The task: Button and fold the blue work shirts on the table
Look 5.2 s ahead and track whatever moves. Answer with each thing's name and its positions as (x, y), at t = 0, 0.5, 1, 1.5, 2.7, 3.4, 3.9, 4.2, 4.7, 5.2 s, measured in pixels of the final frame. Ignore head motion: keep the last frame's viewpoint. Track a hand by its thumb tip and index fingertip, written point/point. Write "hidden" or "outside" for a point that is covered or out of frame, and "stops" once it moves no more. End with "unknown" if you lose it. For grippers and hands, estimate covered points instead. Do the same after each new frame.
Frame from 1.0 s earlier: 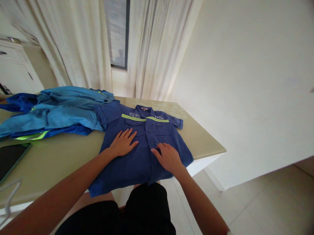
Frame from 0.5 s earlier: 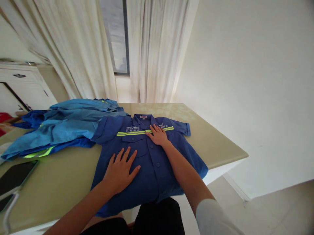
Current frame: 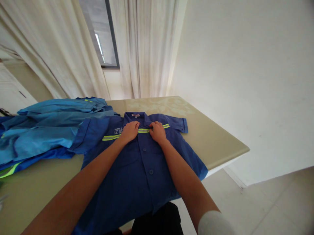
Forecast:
dark blue short-sleeved work shirt: (140, 160) (141, 156) (141, 154) (141, 153) (137, 158) (139, 155) (137, 159) stops
left hand: (138, 124)/(141, 126) (145, 115)/(144, 115) (132, 115)/(131, 115) (133, 103)/(135, 101) (81, 114)/(80, 114) (134, 109)/(135, 108) (128, 126)/(134, 122) (130, 127)/(136, 125) (117, 123)/(118, 122) (107, 119)/(108, 118)
right hand: (152, 129)/(150, 127) (149, 129)/(147, 123) (141, 130)/(142, 125) (140, 131)/(142, 125) (141, 131)/(143, 125) (141, 131)/(143, 125) (149, 124)/(150, 119) (152, 126)/(148, 115) (155, 127)/(151, 126) (152, 127)/(151, 127)

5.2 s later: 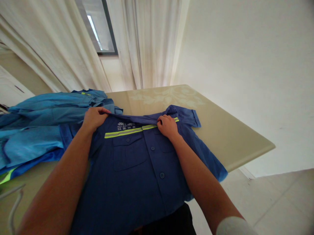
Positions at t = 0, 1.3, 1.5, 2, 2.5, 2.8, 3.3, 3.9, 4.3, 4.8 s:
left hand: (108, 114)/(109, 113) (148, 129)/(148, 120) stops
right hand: (159, 121)/(158, 121) (164, 115)/(171, 110) (180, 110)/(186, 105) (190, 115)/(199, 108) (190, 112)/(201, 107) (187, 113)/(189, 110) (177, 122)/(170, 122) (168, 117)/(169, 114) (163, 115)/(167, 112) (172, 116)/(170, 109)

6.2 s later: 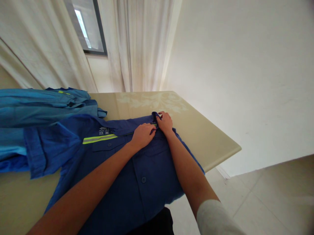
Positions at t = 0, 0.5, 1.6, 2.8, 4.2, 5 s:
dark blue short-sleeved work shirt: (133, 166) (134, 167) (134, 166) (133, 166) (133, 165) (122, 173)
left hand: (154, 131)/(155, 130) (145, 125)/(146, 126) (141, 126)/(142, 126) (145, 127)/(145, 128) (143, 131)/(142, 132) (44, 139)/(32, 135)
right hand: (157, 117)/(159, 114) (161, 115)/(159, 114) (166, 113)/(163, 111) (155, 119)/(155, 121) (150, 124)/(153, 120) (95, 144)/(97, 133)

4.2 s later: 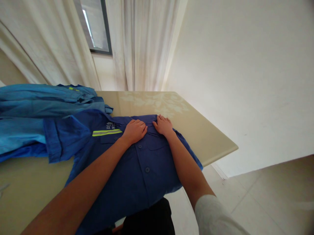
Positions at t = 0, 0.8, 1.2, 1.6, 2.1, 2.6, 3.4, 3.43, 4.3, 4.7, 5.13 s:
dark blue short-sleeved work shirt: (136, 159) (126, 166) (127, 165) (128, 165) (129, 164) stops
left hand: (147, 127)/(145, 129) (60, 130)/(50, 126) (69, 132)/(63, 129) (52, 126)/(54, 125) (100, 143)/(97, 137) (87, 144)/(89, 137) (88, 135)/(89, 132) (89, 132)/(90, 129) (92, 117)/(98, 117) (97, 117)/(96, 114) (99, 154)/(100, 142)
right hand: (153, 122)/(156, 118) (103, 137)/(105, 127) (110, 135)/(109, 127) (110, 136)/(112, 128) (122, 120)/(118, 124) (121, 132)/(119, 126) (123, 129)/(119, 126) (121, 130)/(118, 126) (117, 132)/(115, 130) (117, 132)/(117, 132) (116, 133)/(117, 129)

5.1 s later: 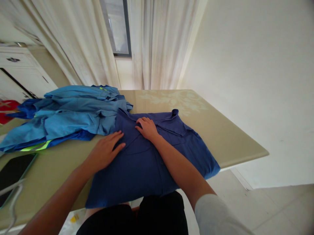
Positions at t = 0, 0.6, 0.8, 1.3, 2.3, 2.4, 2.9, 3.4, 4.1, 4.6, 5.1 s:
dark blue short-sleeved work shirt: (148, 153) (146, 161) (149, 165) (153, 185) (146, 133) (146, 133) (150, 155) (153, 150) (152, 156) (143, 151) (144, 162)
left hand: (123, 142)/(123, 133) (102, 215)/(95, 201) (115, 213)/(114, 201) outside/(111, 219) (102, 154)/(95, 146) (105, 155)/(101, 145) (106, 143)/(100, 139) (113, 129)/(113, 127) (124, 147)/(119, 134) (104, 123)/(100, 122) (88, 186)/(88, 166)
right hand: (136, 127)/(136, 123) (181, 120)/(177, 115) (210, 152)/(217, 145) (205, 196)/(199, 191) (193, 133)/(198, 129) (195, 136)/(197, 131) (195, 137)/(197, 133) (200, 132)/(201, 134) (186, 138)/(192, 130) (189, 132)/(191, 132) (206, 161)/(207, 160)

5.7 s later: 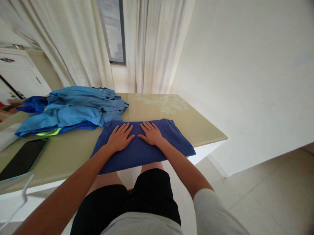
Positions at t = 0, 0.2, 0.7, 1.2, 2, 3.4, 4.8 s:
dark blue short-sleeved work shirt: (141, 145) (139, 145) (139, 141) (172, 130) (180, 104) (180, 105) hidden
light blue work shirt: (84, 99) (84, 99) (84, 99) (84, 99) (84, 99) (144, 143) (159, 116)
left hand: (133, 134)/(133, 126) (116, 138)/(118, 131) (121, 124)/(122, 123) (117, 122)/(118, 124) (124, 128)/(125, 131) (127, 147)/(130, 145) (144, 126)/(146, 117)
right hand: (139, 134)/(141, 124) (161, 131)/(162, 123) (146, 165)/(137, 157) (175, 130)/(173, 125) (175, 110)/(173, 109) (145, 133)/(146, 132) (184, 68)/(175, 68)

